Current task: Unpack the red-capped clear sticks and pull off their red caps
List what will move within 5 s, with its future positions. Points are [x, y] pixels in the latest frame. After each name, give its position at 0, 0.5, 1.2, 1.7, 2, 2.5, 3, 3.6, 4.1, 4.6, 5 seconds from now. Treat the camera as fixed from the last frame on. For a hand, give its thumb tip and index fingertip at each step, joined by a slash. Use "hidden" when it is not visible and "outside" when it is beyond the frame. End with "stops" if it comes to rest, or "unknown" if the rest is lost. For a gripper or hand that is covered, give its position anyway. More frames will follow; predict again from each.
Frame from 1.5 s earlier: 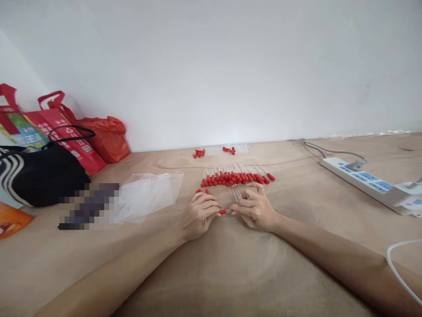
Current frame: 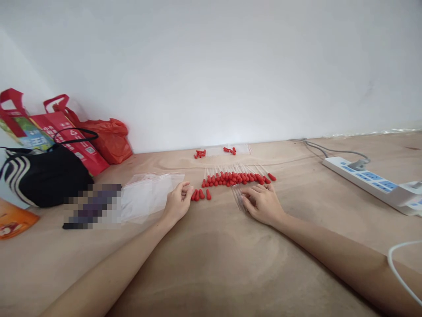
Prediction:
red rubber cap: [204, 183] [205, 183] [203, 183] [212, 205] [220, 207] [221, 213] [216, 209] [184, 190] [186, 193] stops
clear glass stick: [206, 173] [207, 174] [213, 175] [227, 203] [231, 207] [229, 211] [232, 210] [246, 201] [245, 201] [245, 201] hidden
left hand: [193, 188]/[190, 185] [207, 187]/[206, 184] [204, 187]/[202, 183] [203, 210]/[207, 209] [211, 212]/[218, 209] [222, 214]/[222, 215] [212, 211]/[215, 214] [190, 188]/[189, 182] [185, 189]/[188, 188] [221, 183]/[221, 177] [236, 173]/[235, 173]
right hand: [244, 197]/[242, 196] [247, 192]/[245, 191] [247, 193]/[244, 187] [235, 210]/[228, 194] [233, 210]/[227, 204] [234, 212]/[231, 211] [243, 209]/[240, 209] [254, 194]/[247, 190] [248, 194]/[245, 193] stops

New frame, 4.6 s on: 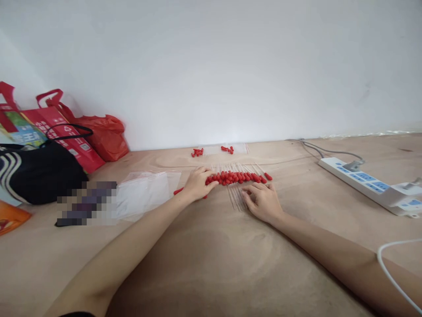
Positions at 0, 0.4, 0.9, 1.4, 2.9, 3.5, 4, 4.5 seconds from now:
red rubber cap: hidden [224, 174] [204, 189] [217, 205] [180, 186] hidden hidden hidden
clear glass stick: hidden hidden [219, 187] [228, 205] [244, 198] [242, 199] [242, 199] hidden
red rubber cap: hidden hidden hidden hidden [200, 182] [201, 179] [197, 182] [218, 204]
clear glass stick: hidden hidden hidden hidden [202, 173] [202, 171] [207, 171] [229, 203]
left hand: [217, 182]/[217, 176] [232, 173]/[231, 173] [197, 193]/[202, 189] [215, 211]/[220, 201] [184, 188]/[183, 184] [209, 179]/[203, 179] [196, 184]/[194, 185] [214, 205]/[215, 205]
right hand: [245, 192]/[242, 192] [245, 192]/[243, 192] [240, 197]/[239, 181] [230, 207]/[225, 204] [251, 192]/[249, 192] [244, 190]/[244, 195] [244, 190]/[243, 182] [231, 204]/[225, 199]

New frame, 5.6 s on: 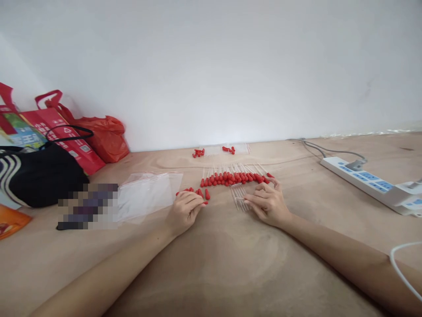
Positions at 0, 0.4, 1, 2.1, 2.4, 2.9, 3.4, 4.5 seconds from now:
red rubber cap: [205, 203] [181, 185] hidden hidden hidden hidden hidden hidden
red rubber cap: [202, 183] [202, 183] [202, 183] [219, 203] [220, 205] [221, 210] [197, 201] hidden
clear glass stick: [204, 173] [204, 173] [204, 173] [231, 203] [230, 204] [229, 210] [249, 199] hidden
left hand: [207, 204]/[209, 206] [183, 186]/[184, 182] [195, 184]/[191, 186] [217, 204]/[216, 205] [221, 208]/[222, 203] [221, 211]/[223, 212] [197, 203]/[202, 202] [217, 182]/[211, 178]
right hand: [245, 201]/[241, 200] [255, 191]/[250, 188] [247, 196]/[245, 193] [236, 207]/[233, 197] [233, 205]/[230, 203] [234, 208]/[233, 209] [248, 198]/[246, 198] [244, 204]/[243, 193]

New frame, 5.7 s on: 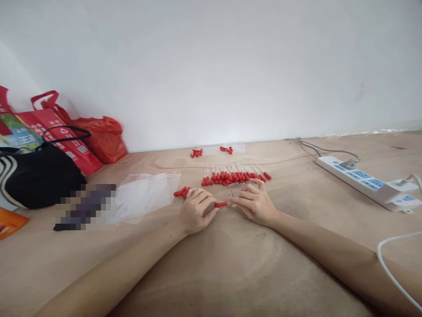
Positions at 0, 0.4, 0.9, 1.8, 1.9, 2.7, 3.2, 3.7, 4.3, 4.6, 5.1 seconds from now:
red rubber cap: [220, 204] [221, 210] [182, 189] [177, 221] [177, 221] [177, 221] [177, 221] [177, 221] [169, 221] [166, 216] [182, 186]
clear glass stick: [231, 203] [228, 208] [249, 191] [250, 197] [250, 197] hidden hidden hidden hidden hidden hidden
red rubber cap: hidden hidden hidden [210, 176] [210, 176] [220, 209] [221, 211] [222, 215] [182, 213] [177, 208] [193, 185]
clear glass stick: hidden hidden hidden hidden hidden [234, 206] [229, 211] [230, 215] [252, 193] [250, 197] [250, 197]
left hand: [218, 208]/[219, 204] [219, 210]/[221, 213] [186, 190]/[187, 184] [217, 178]/[212, 177] [216, 177]/[212, 177] [214, 212]/[216, 211] [221, 213]/[221, 214] [220, 217]/[220, 221] [183, 216]/[187, 210] [179, 210]/[181, 206] [193, 185]/[191, 187]
right hand: [233, 204]/[229, 202] [233, 209]/[229, 208] [255, 188]/[249, 185] [250, 188]/[248, 192] [250, 188]/[248, 192] [237, 211]/[232, 196] [233, 212]/[230, 211] [235, 215]/[233, 216] [258, 189]/[254, 188] [251, 190]/[250, 190] [250, 190]/[251, 191]

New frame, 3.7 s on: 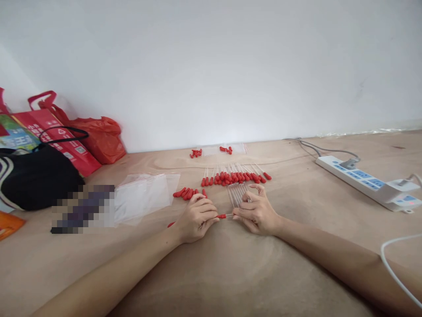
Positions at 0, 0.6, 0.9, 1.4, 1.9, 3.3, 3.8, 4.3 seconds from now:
red rubber cap: [171, 225] [168, 224] [165, 218] [181, 187] [177, 205] stops
red rubber cap: [222, 216] [181, 215] [177, 209] [192, 185] hidden hidden hidden hidden
clear glass stick: [230, 216] [252, 193] [250, 197] [250, 197] hidden hidden hidden hidden
red rubber cap: hidden [204, 182] [204, 182] [204, 182] [203, 182] [215, 213] [204, 203] [180, 191]
clear glass stick: hidden [205, 172] [205, 172] [205, 172] [206, 173] [224, 212] [228, 201] [224, 194]
left hand: [220, 218]/[220, 222] [182, 217]/[187, 212] [178, 211]/[181, 207] [192, 186]/[190, 188] [209, 181]/[200, 184] [217, 214]/[216, 216] [202, 203]/[208, 200] [179, 186]/[176, 183]
right hand: [235, 216]/[233, 217] [258, 189]/[254, 188] [251, 191]/[250, 190] [250, 190]/[251, 192] [250, 189]/[251, 192] [227, 212]/[226, 211] [235, 202]/[230, 197] [229, 198]/[226, 198]

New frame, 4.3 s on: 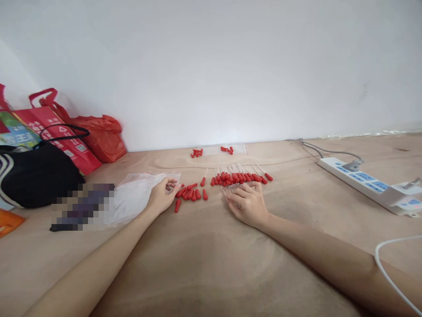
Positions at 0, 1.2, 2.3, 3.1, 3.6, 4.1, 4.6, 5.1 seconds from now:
red rubber cap: [202, 182] [202, 190] [215, 214] [177, 186] hidden hidden hidden hidden
clear glass stick: [205, 173] [220, 182] [224, 212] [226, 200] [228, 202] [229, 201] hidden hidden
red rubber cap: hidden hidden hidden [213, 182] [213, 182] [212, 192] [212, 206] [217, 209]
clear glass stick: hidden hidden hidden [215, 172] [215, 172] [220, 185] [227, 203] [228, 207]
left hand: [180, 186]/[176, 183] [203, 191]/[200, 191] [213, 212]/[214, 215] [183, 187]/[179, 183] [203, 184]/[200, 184] unknown
right hand: [230, 199]/[227, 198] [238, 197]/[240, 177] [234, 213]/[231, 213] [228, 200]/[228, 197] [230, 200]/[232, 196] [241, 194]/[239, 194] [230, 211]/[226, 190] [228, 210]/[225, 207]

